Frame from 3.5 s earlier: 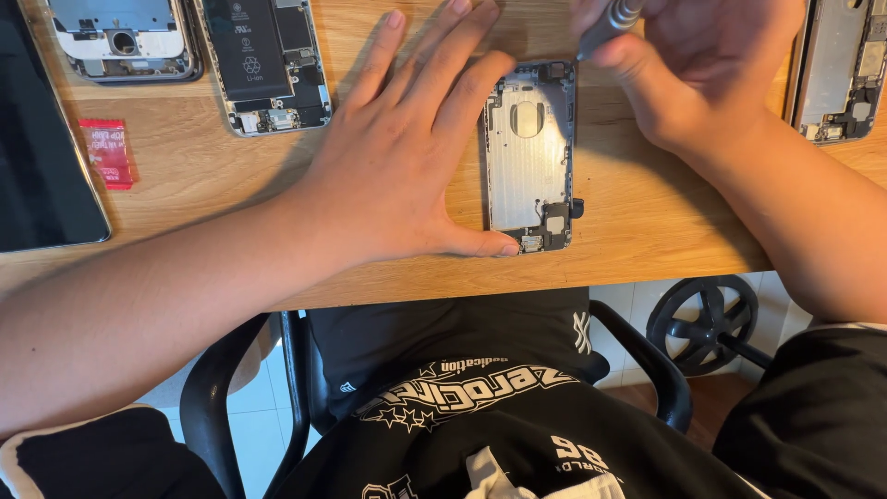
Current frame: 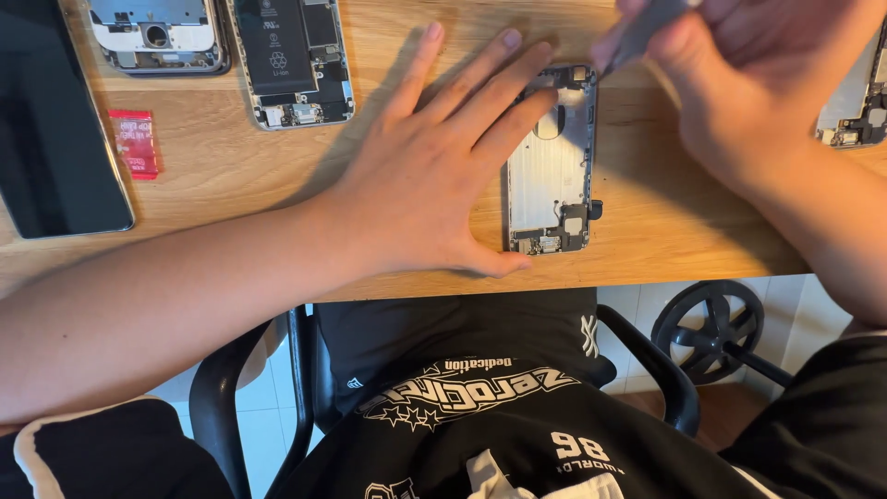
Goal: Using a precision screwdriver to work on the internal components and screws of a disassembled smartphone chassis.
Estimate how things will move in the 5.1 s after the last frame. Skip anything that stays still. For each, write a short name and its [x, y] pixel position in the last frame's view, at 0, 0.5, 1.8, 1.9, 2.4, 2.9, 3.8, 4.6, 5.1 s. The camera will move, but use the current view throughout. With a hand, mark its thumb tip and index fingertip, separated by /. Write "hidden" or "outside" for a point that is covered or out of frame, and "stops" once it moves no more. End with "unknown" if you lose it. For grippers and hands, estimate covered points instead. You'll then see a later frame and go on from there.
gray precision screwdriver: [660, 14] [602, 149] [594, 143] [598, 148] [599, 145] [589, 134] [617, 121] [614, 145] [605, 137]
left hand: [528, 268]/[550, 91] [516, 245]/[523, 48] [518, 238]/[520, 36] [520, 237]/[517, 37] [519, 237]/[517, 36] [523, 240]/[521, 40] [514, 111]/[527, 99] [526, 219]/[549, 68] [521, 240]/[553, 71]
right hand: [667, 24]/outside [595, 187]/[632, 140] [586, 163]/[624, 130] [631, 125]/[640, 136] [591, 166]/[625, 133] [584, 180]/[615, 105] [602, 160]/[648, 88] [633, 155]/[671, 120] [617, 135]/[635, 124]

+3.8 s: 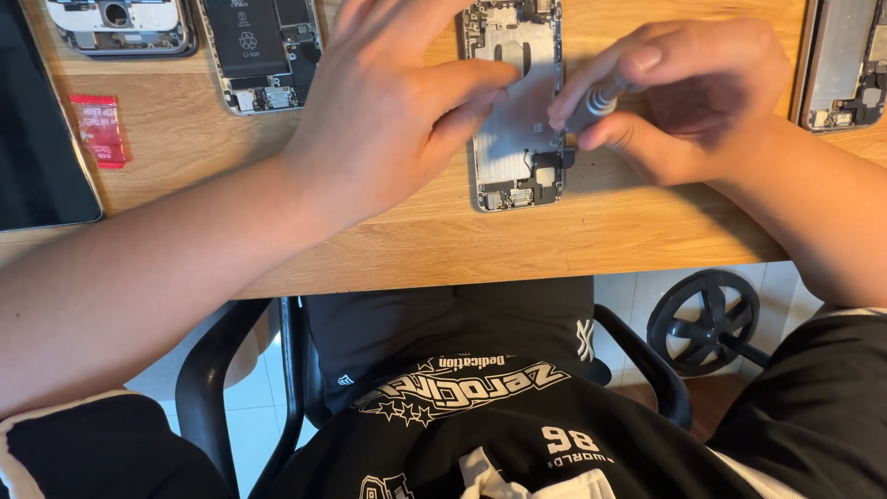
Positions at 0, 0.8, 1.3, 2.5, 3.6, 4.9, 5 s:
gray precision screwdriver: [601, 100] [599, 125] [591, 118] [586, 110] [563, 140] [574, 144] [578, 143]
left hand: [498, 93]/[510, 80] [513, 205]/[533, 48] [508, 228]/[537, 51] [505, 223]/[531, 55] [514, 104]/[512, 104] [505, 164]/[550, 93] [508, 170]/[551, 90]
right hand: [588, 143]/[632, 63] [620, 135]/[656, 96] [604, 117]/[620, 103] [583, 154]/[614, 78] [556, 179]/[579, 122] [604, 142]/[597, 145] [619, 124]/[604, 140]

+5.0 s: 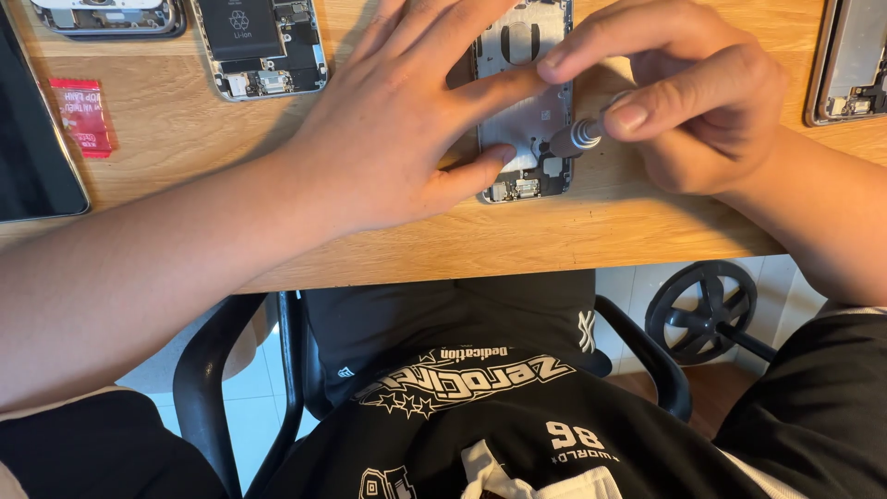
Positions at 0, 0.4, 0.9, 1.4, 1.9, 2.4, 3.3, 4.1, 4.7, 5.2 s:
gray precision screwdriver: [588, 133] [591, 134] [604, 94] [633, 53] [604, 109] [620, 133] [606, 115] [613, 105] [628, 55] [606, 91]
left hand: [513, 161]/[558, 77] [512, 158]/[566, 68] [527, 154]/[549, 107] [541, 120]/[518, 107] [510, 167]/[545, 34] [506, 214]/[535, 39] [513, 215]/[540, 35] [511, 213]/[541, 36] [522, 194]/[554, 63] [524, 101]/[528, 104]
right hand: [631, 113]/[615, 130] [592, 197]/[619, 126] [591, 142]/[669, 53] [588, 106]/outside [592, 155]/[633, 84] [605, 190]/[676, 120] [647, 139]/[629, 90] [602, 150]/[638, 65] [593, 108]/outside [582, 124]/[674, 39]

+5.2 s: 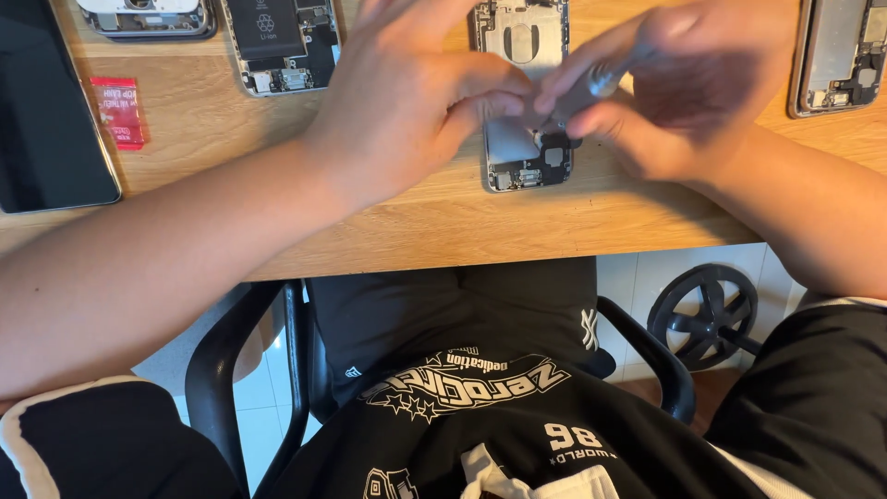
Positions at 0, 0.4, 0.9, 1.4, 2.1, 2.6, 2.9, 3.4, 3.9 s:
gray precision screwdriver: [600, 80] [563, 138] [557, 153] [568, 154] [563, 158] [550, 149] [578, 110] [606, 53] [520, 139]
left hand: [525, 95]/[529, 99] [529, 157]/[540, 47] [523, 163]/[539, 53] [525, 153]/[533, 37] [510, 118]/[524, 28] [506, 120]/[527, 33] [510, 137]/[524, 92] [527, 105]/[528, 93] [523, 95]/[526, 21]
right hand: [579, 114]/[659, 29] [553, 185]/[583, 126] [551, 199]/[567, 161] [553, 187]/[618, 142] [559, 176]/[593, 166] [564, 196]/[563, 152] [567, 158]/[618, 66] [577, 82]/outside [511, 191]/[536, 117]

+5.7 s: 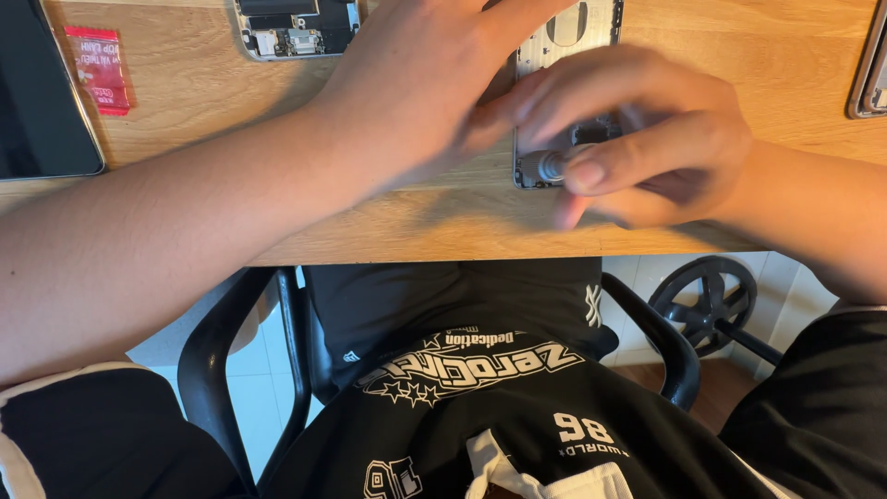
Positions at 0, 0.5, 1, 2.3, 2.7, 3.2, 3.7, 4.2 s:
gray precision screwdriver: [553, 166] [562, 149] [549, 149] [605, 138] [594, 148] [623, 167] [600, 160] [611, 157]
left hand: [527, 79]/[558, 11] [539, 84]/[560, 8] [549, 79]/outside [556, 100]/[568, 34] [545, 166]/[586, 29] [549, 156]/[583, 28] stops
right hand: [553, 216]/[577, 180] [582, 160]/[583, 146] [555, 193]/[568, 142] [587, 190]/[629, 128] [575, 190]/[609, 155] [623, 191]/[642, 191] [604, 194]/[650, 167] [615, 168]/[637, 164]

